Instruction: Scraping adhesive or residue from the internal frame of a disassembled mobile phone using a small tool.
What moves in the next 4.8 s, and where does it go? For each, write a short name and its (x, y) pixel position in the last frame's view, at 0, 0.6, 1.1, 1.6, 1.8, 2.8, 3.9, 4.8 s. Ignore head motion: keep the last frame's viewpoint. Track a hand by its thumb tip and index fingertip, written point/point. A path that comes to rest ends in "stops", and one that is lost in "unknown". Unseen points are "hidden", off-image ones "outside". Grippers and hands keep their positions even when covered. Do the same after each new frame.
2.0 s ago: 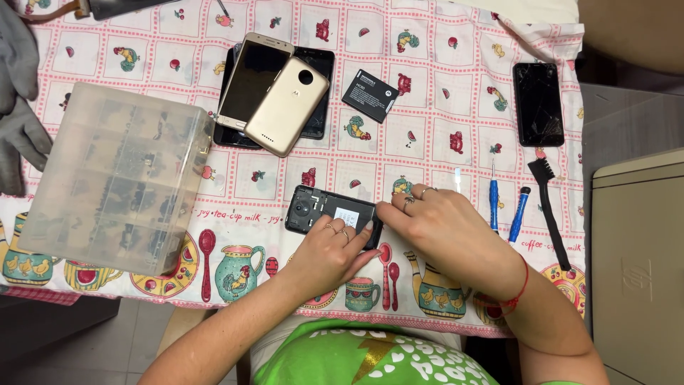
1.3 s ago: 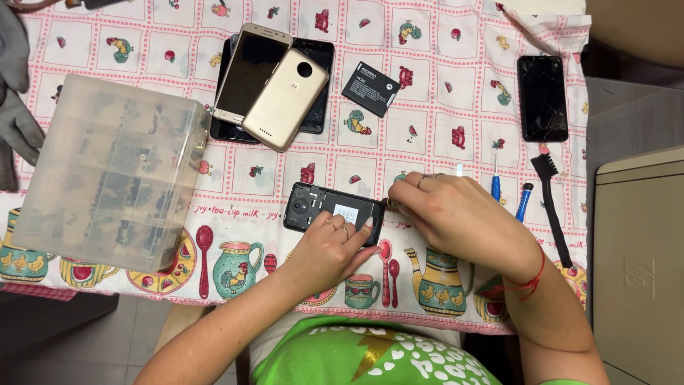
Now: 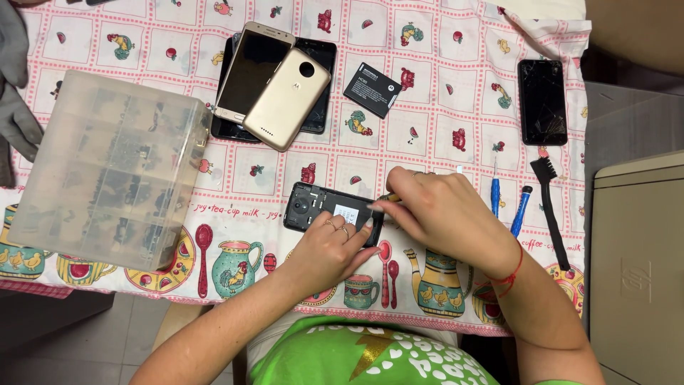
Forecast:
black and yellow precision screwdriver: (395, 197) (391, 200) (404, 185) (482, 101) (470, 104) (459, 113) (431, 183) (434, 179)
right hand: (384, 203)/(395, 195) (389, 202)/(389, 198) (394, 191)/(402, 181) (474, 98)/(505, 84) (463, 94)/(487, 85) (468, 91)/(481, 92) (450, 162)/(448, 155) (456, 161)/(455, 155)

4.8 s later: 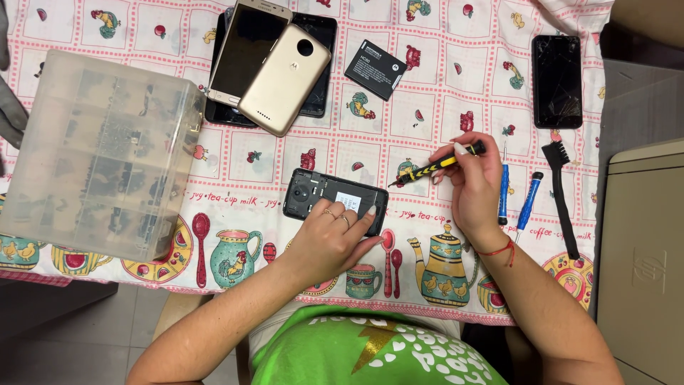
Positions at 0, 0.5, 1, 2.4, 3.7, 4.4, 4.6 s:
black and yellow precision screwdriver: (438, 166) (446, 178) (443, 167) (435, 167) (428, 188) (401, 191) (400, 192)
right hand: (461, 147)/(461, 140) (459, 171)/(465, 164) (469, 146)/(471, 144) (454, 145)/(456, 143) (430, 190)/(430, 176) (412, 199)/(412, 195) (400, 203)/(403, 191)

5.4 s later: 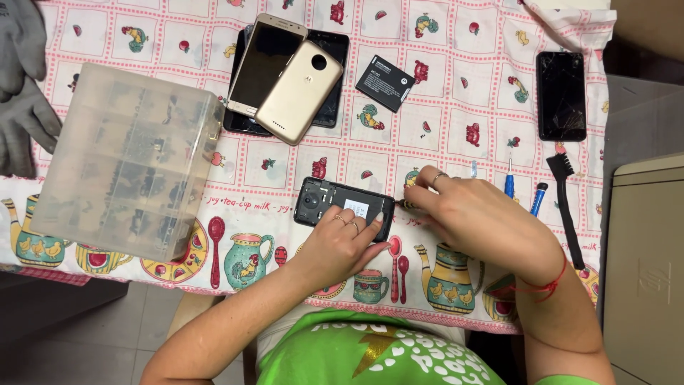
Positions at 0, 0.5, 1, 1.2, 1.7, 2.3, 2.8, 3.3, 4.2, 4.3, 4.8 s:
black and yellow precision screwdriver: (411, 203) (409, 202) (408, 202) (409, 203) (410, 200) (425, 197) (484, 139) (478, 108) (472, 111) (476, 110) (461, 164)
right hand: (428, 217)/(417, 208) (410, 212)/(408, 201) (413, 210)/(406, 205) (415, 209)/(410, 199) (414, 209)/(405, 200) (423, 197)/(413, 183) (475, 138)/(488, 138) (470, 90)/(491, 90) (468, 89)/(485, 95) (474, 88)/(491, 94) (468, 137)/(476, 135)

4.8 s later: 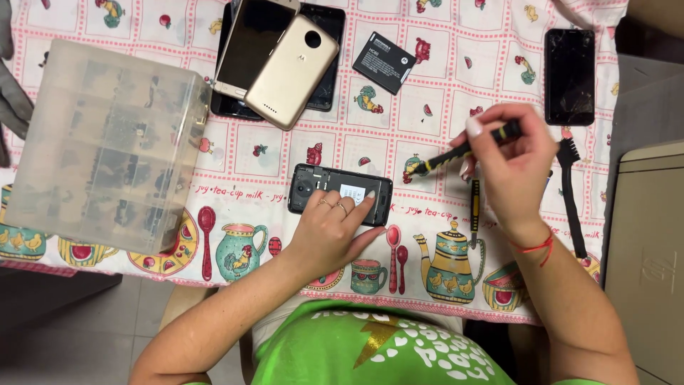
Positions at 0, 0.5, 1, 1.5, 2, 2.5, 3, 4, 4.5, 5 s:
black and yellow precision screwdriver: (465, 150) (443, 170) (443, 169) (443, 170) (444, 170) (447, 168) (446, 168) (441, 168) stops
left hand: (384, 228)/(373, 199) (382, 228)/(380, 204) (382, 227)/(380, 204) (385, 234)/(372, 198) (388, 243)/(371, 202) (387, 239)/(371, 200) (384, 229)/(371, 200) stops
right hand: (473, 121)/(481, 118) (454, 146)/(456, 132) (454, 146)/(455, 133) (455, 146)/(457, 133) (456, 147)/(458, 133) (463, 142)/(464, 131) (464, 144)/(467, 130) (457, 148)/(459, 138) (455, 147)/(459, 140) (452, 145)/(455, 139)

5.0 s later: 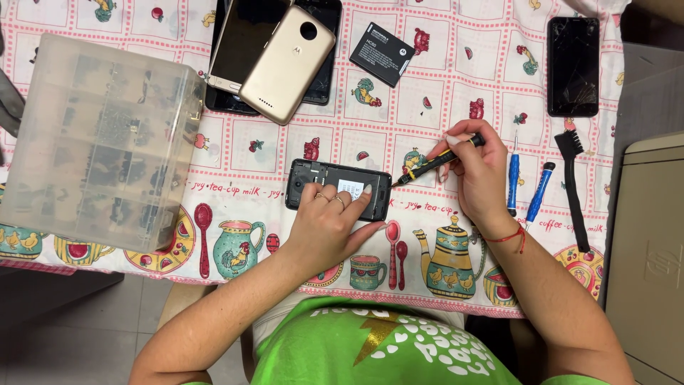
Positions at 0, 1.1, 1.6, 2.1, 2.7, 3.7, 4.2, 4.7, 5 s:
black and yellow precision screwdriver: (438, 161) (443, 164) (442, 165) (442, 165) (440, 171) (443, 141) (437, 152) stops
right hand: (451, 138)/(455, 132) (459, 143)/(463, 139) (461, 144)/(464, 139) (458, 146)/(461, 141) (454, 155)/(457, 151) (449, 138)/(461, 138) (437, 153)/(441, 145) stops

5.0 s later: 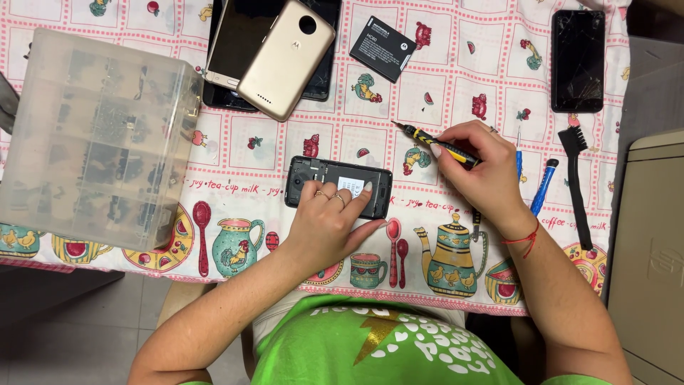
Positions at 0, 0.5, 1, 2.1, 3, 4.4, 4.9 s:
black and yellow precision screwdriver: (435, 145) (434, 145) (435, 145) (461, 139) (450, 144) (441, 154) (441, 154)
right hand: (438, 147)/(442, 141) (435, 148)/(440, 139) (435, 148)/(439, 140) (462, 135)/(477, 121) (455, 136)/(464, 124) (447, 148)/(451, 136) (449, 149)/(452, 136)

